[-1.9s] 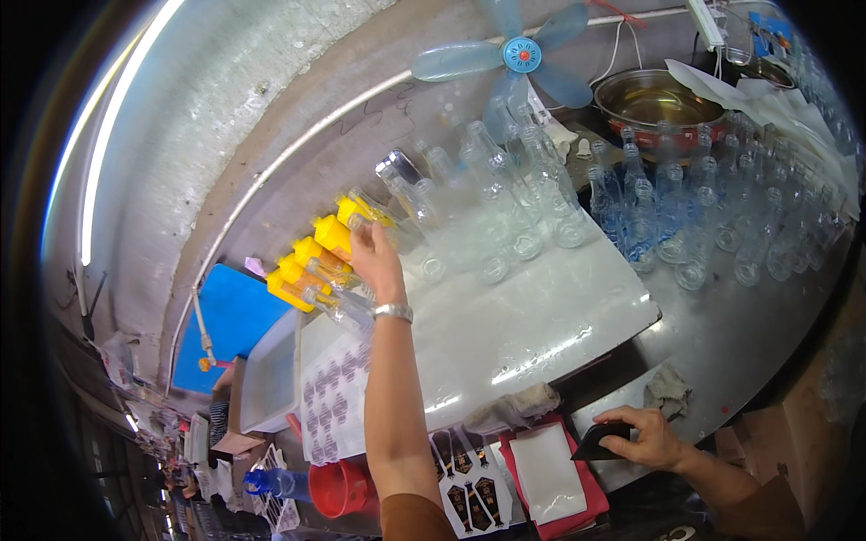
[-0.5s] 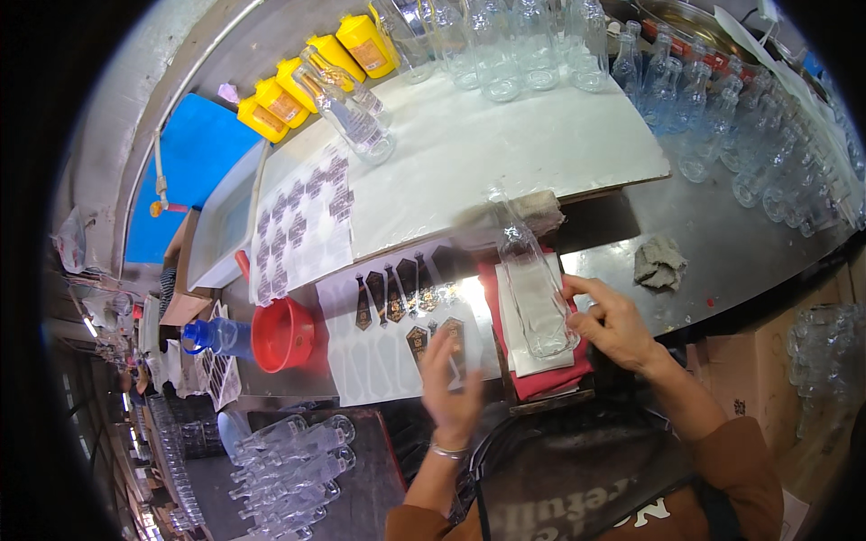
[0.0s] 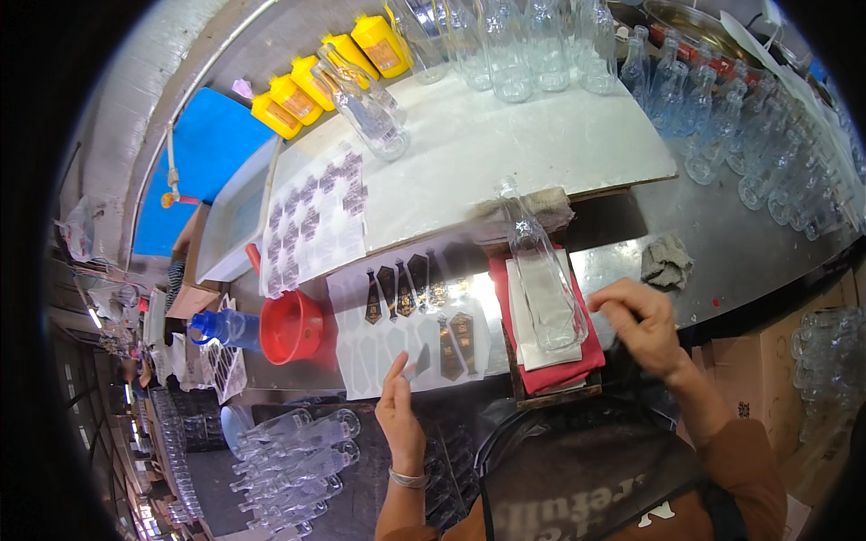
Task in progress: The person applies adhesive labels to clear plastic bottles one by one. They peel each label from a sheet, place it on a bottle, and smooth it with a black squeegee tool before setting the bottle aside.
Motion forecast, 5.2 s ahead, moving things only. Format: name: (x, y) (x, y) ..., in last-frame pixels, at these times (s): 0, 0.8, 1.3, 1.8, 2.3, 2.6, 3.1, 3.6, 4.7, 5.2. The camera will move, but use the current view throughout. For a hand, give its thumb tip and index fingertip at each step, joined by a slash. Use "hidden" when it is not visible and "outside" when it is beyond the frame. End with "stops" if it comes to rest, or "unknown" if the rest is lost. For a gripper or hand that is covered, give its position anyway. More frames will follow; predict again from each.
clear bottle: (544, 281) (527, 283) (538, 282) (534, 278) (527, 272) (525, 270) (524, 271) (526, 270) (533, 275) (533, 274)
black squeegee: hidden (588, 331) (607, 361) (601, 360) (605, 360) (603, 359) (603, 360) (604, 358) (607, 287) (580, 267)
black and gold tie-shaped label: (419, 360) (551, 324) (544, 303) (544, 296) (541, 297) (542, 296) (542, 297) (543, 297) stops
left hand: (401, 377)/(414, 363) (544, 315)/(494, 260) (530, 298)/(518, 252) (533, 291)/(518, 249) (518, 311)/(501, 276) (529, 319)/(508, 273) (527, 322)/(506, 276) (530, 321)/(508, 273) (532, 285)/(513, 240) (533, 287)/(515, 243)
right hand: (596, 315)/(589, 298) (543, 294)/(544, 283) (554, 318)/(559, 264) (549, 319)/(554, 270) (560, 307)/(556, 282) (556, 310)/(555, 281) (555, 313)/(555, 283) (558, 310)/(553, 282) (618, 246)/(599, 260) (586, 257)/(576, 236)

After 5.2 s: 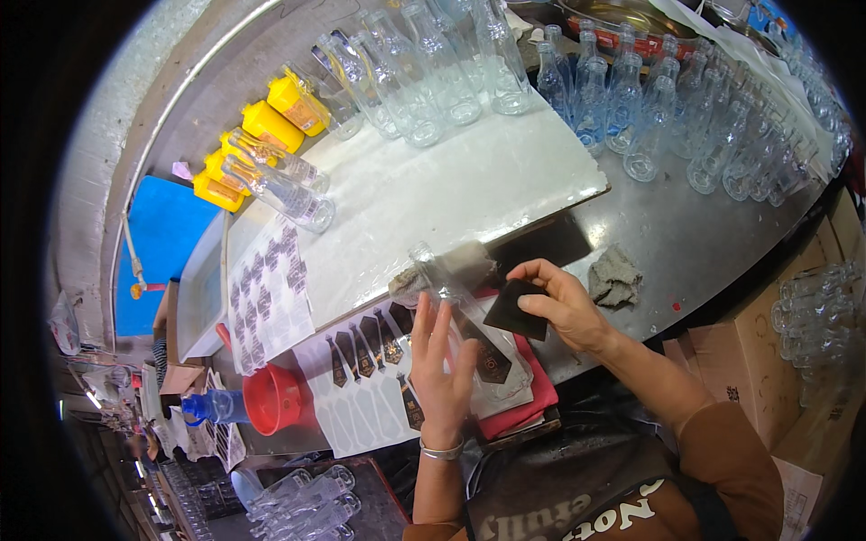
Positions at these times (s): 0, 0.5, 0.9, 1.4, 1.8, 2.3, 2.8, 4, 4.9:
black squeegee: (518, 310) (463, 265) (439, 284) (517, 326) (518, 342) (515, 336) (543, 319) (515, 288) hidden
left hand: (472, 341)/(445, 302) (477, 341)/(417, 299) (476, 340)/(414, 301) (439, 309)/(446, 299) (445, 311)/(454, 301) (431, 298)/(468, 299) (437, 288)/(465, 300) (436, 306)/(464, 295) (506, 406)/(428, 347)
right hand: (522, 300)/(510, 278) (472, 265)/(450, 243) (447, 277)/(428, 263) (495, 303)/(490, 300) (460, 308)/(481, 310) (456, 298)/(476, 312) (513, 271)/(507, 290) (516, 282)/(502, 255) (501, 408)/(495, 402)

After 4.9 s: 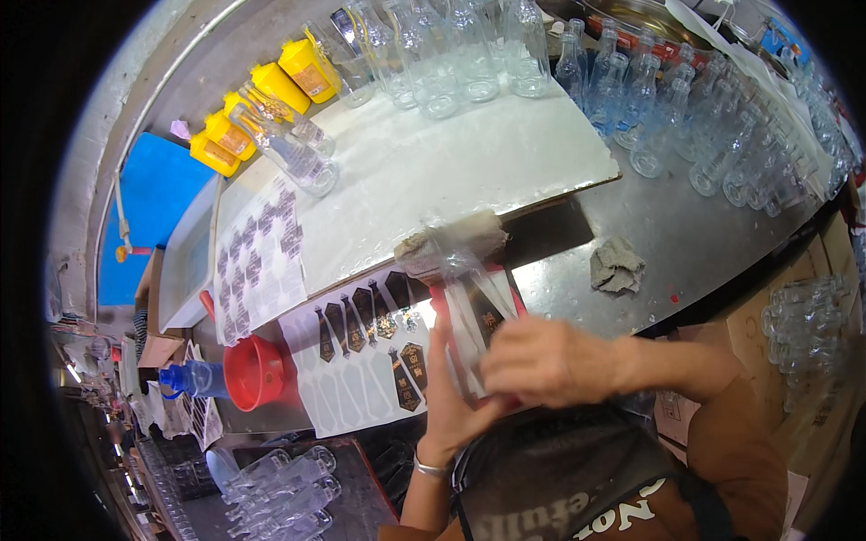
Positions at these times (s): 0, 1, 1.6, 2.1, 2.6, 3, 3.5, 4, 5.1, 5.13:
clear bottle: (475, 308) (468, 303) (475, 308) (469, 305) (478, 302) (479, 300) (483, 289) (480, 308) (470, 294) (470, 295)
black squeegee: hidden hidden (451, 276) (491, 316) (567, 351) hidden hidden hidden (573, 371) (573, 372)
black and gold tie-shaped label: (487, 318) (480, 329) (492, 332) (487, 338) (483, 318) (485, 315) (491, 311) (487, 314) hidden hidden
clear label with text and barcode: (291, 239) (291, 239) (291, 239) (291, 239) (291, 239) (291, 239) (292, 273) (341, 299) (485, 314) (485, 314)
left hand: (505, 386)/(429, 319) (507, 376)/(424, 323) (514, 375)/(429, 323) (509, 374)/(428, 325) (513, 372)/(426, 317) (475, 361)/(413, 311) (322, 299)/(294, 282) (358, 328)/(343, 303) (473, 342)/(457, 299) (476, 341)/(457, 299)
right hand: (505, 384)/(501, 376) (529, 390)/(521, 384) (463, 271)/(454, 257) (493, 323)/(486, 310) (530, 313)/(517, 332) (533, 349)/(530, 326) (548, 355)/(542, 311) (524, 366)/(517, 313) (511, 321)/(500, 290) (505, 318)/(495, 289)

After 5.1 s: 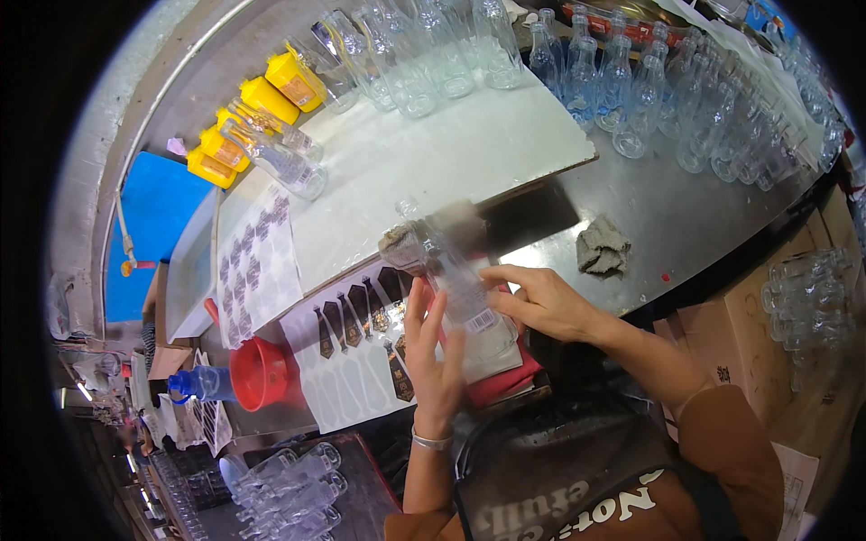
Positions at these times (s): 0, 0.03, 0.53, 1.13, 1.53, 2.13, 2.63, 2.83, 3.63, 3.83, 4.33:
clear bottle: (456, 284) (456, 285) (459, 283) (456, 285) (461, 285) (462, 291) (455, 290) (460, 295) (321, 266) (280, 215) (277, 200)
black squeegee: (562, 354) (562, 355) (555, 348) (476, 273) (461, 254) (438, 227) (504, 330) (446, 305) (533, 294) (519, 204) (414, 82)
clear label with text and barcode: (468, 300) (468, 301) (471, 300) (472, 309) (466, 286) (471, 304) (464, 308) (444, 302) (333, 269) (291, 222) (288, 206)
left hand: (460, 329)/(441, 288) (462, 328)/(441, 288) (469, 326)/(447, 285) (469, 329)/(443, 286) (500, 356)/(413, 312) (493, 365)/(410, 314) (486, 367)/(416, 315) (463, 362)/(397, 314) (233, 231)/(211, 215) (224, 182)/(207, 173) (251, 201)/(196, 201)
right hand: (496, 307)/(485, 278) (490, 305)/(480, 277) (491, 294)/(488, 278) (483, 273)/(468, 249) (470, 355)/(467, 348) (457, 261)/(458, 254) (509, 333)/(493, 323) (455, 305)/(456, 295) (536, 286)/(514, 264) (502, 168)/(491, 181) (377, 41)/(371, 24)

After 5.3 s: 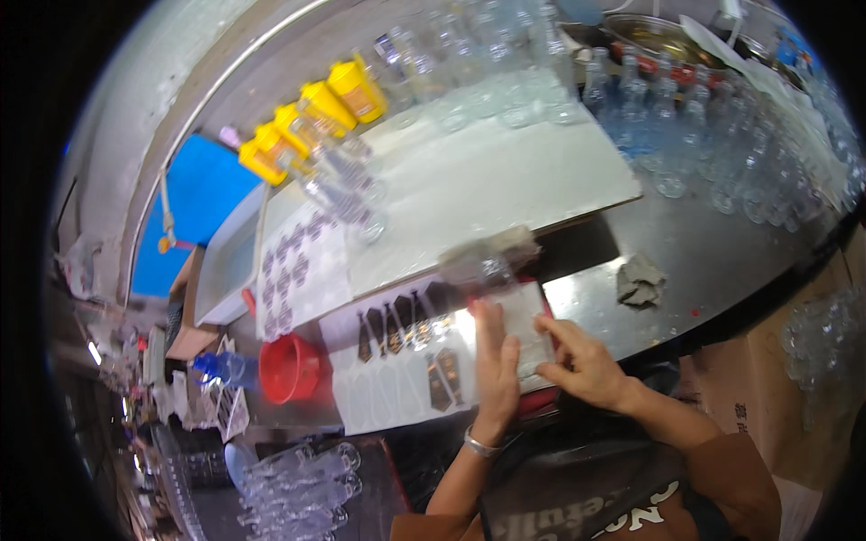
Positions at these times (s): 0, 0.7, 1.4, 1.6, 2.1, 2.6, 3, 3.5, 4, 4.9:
clear bottle: (505, 318) (521, 308) (516, 318) (515, 317) (510, 316) (511, 317) (506, 302) (507, 303) (508, 301) (509, 309)
black squeegee: hidden hidden hidden hidden (576, 377) (578, 377) (583, 368) (579, 381) (579, 380) (501, 266)
black and gold tie-shaped label: (364, 342) (386, 389) (479, 350) (521, 330) stops
left hand: (513, 338)/(476, 300) (422, 423)/(395, 397) (503, 328)/(507, 319) (525, 358)/(527, 345) (514, 334)/(501, 288) (516, 333)/(502, 288) (510, 330)/(480, 283) (512, 348)/(484, 301) (513, 349)/(486, 300) (524, 355)/(487, 310)
right hand: (542, 371)/(541, 319) (594, 324)/(587, 302) (547, 380)/(545, 327) (548, 380)/(545, 324) (527, 340)/(527, 287) (528, 340)/(527, 290) (536, 333)/(530, 294) (535, 340)/(530, 303) (535, 341)/(530, 303) (509, 265)/(496, 249)

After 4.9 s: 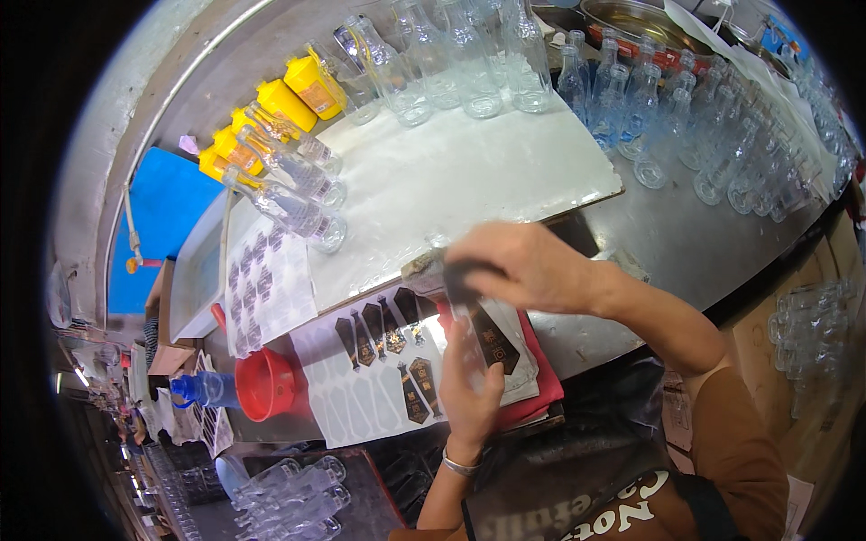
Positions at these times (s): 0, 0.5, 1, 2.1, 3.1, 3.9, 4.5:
black squeegee: (465, 280) (488, 318) (502, 261) (521, 316) (490, 267) (494, 357) (513, 326)
left hand: (497, 365)/(455, 321) (430, 355)/(416, 323) (452, 281)/(462, 286) (428, 278)/(471, 284) (437, 291)/(474, 276) (450, 357)/(427, 320) (509, 392)/(435, 344)
right hand: (474, 279)/(458, 262) (502, 358)/(488, 351) (511, 248)/(492, 236) (459, 278)/(485, 301) (496, 265)/(479, 243) (493, 360)/(481, 350) (514, 331)/(502, 318)

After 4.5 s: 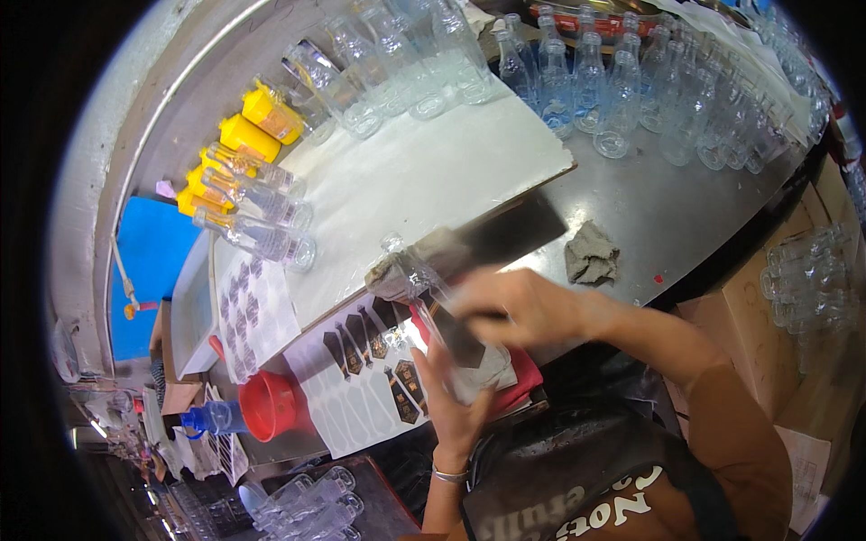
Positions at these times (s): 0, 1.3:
black squeegee: (476, 319) (547, 363)
black and gold tie-shaped label: (460, 339) (480, 349)
right hand: (478, 325)/(463, 313) (500, 326)/(491, 344)

